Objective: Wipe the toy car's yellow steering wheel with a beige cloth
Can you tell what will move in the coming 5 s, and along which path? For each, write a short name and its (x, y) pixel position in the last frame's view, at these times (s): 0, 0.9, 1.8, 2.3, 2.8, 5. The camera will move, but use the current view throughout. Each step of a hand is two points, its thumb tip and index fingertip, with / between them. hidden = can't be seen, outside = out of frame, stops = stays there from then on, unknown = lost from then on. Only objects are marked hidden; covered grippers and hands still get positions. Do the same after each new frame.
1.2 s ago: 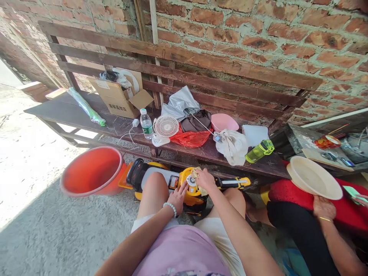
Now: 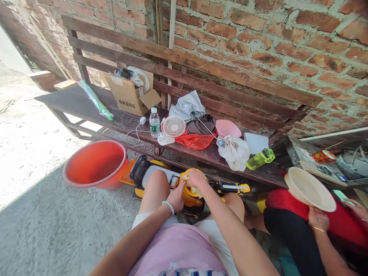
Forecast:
beige cloth: (193, 186) (208, 191) (200, 195) (203, 197) (200, 199) hidden
left hand: (181, 201)/(186, 181) (179, 202)/(188, 185) (179, 202)/(188, 185) (180, 202)/(188, 185) (180, 200)/(188, 185) (182, 197)/(186, 188)
right hand: (191, 180)/(189, 177) (205, 187)/(203, 180) (200, 195)/(201, 191) (203, 190)/(203, 181) (203, 195)/(203, 186) unknown

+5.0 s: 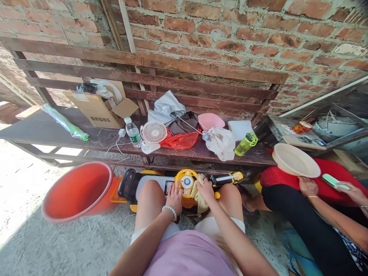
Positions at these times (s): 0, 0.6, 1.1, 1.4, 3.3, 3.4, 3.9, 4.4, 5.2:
beige cloth: hidden (198, 191) (191, 205) (195, 198) (200, 191) (194, 201) (189, 204) (185, 203) (196, 194)

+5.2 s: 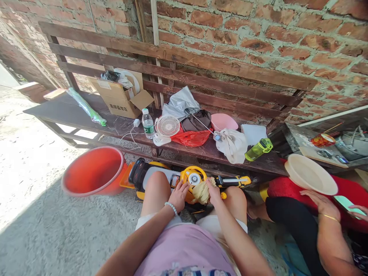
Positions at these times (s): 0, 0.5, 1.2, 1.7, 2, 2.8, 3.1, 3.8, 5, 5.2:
beige cloth: (201, 192) (187, 201) (198, 182) (195, 191) (198, 199) (195, 195) (193, 199) (190, 180) (191, 191) (192, 192)
left hand: (182, 200)/(189, 186) (185, 201)/(189, 187) (180, 201)/(189, 185) (180, 198)/(187, 183) (183, 203)/(192, 188) (183, 202)/(189, 187) (181, 198)/(188, 183) (182, 198)/(186, 183) (180, 192)/(185, 185) (181, 193)/(186, 185)
right hand: (206, 179)/(206, 182) (190, 188)/(187, 189) (197, 182)/(200, 175) (196, 196)/(197, 190) (201, 195)/(199, 190) (197, 195)/(197, 193) (193, 195)/(193, 193) (188, 177)/(188, 176) (193, 195)/(195, 191) (195, 195)/(196, 191)

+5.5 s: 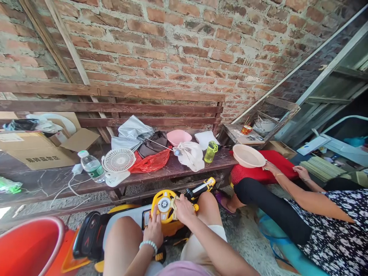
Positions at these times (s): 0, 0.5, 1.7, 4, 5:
beige cloth: (174, 207) (169, 203) (177, 206) (171, 240) (176, 221)
left hand: (155, 232)/(160, 218) (161, 229)/(161, 217) (162, 233)/(162, 215) (161, 230)/(163, 222) (163, 239)/(164, 223)
right hand: (176, 210)/(175, 206) (170, 209)/(172, 203) (175, 203)/(177, 194) (170, 219)/(170, 221) (173, 218)/(174, 211)

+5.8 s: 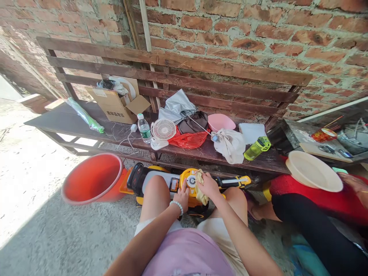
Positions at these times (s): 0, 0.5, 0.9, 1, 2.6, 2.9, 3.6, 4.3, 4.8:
beige cloth: (201, 190) (202, 192) (198, 204) hidden hidden (200, 198) (201, 196) (202, 191) (196, 199)
right hand: (198, 182)/(198, 178) (199, 187)/(200, 185) (197, 195)/(197, 196) unknown

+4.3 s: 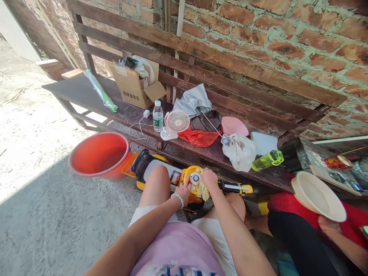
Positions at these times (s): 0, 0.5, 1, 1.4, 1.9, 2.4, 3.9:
beige cloth: (202, 189) (196, 196) (198, 194) (199, 192) (198, 199) (201, 185) (199, 184)
right hand: (204, 175)/(205, 172) (200, 184)/(203, 184) unknown

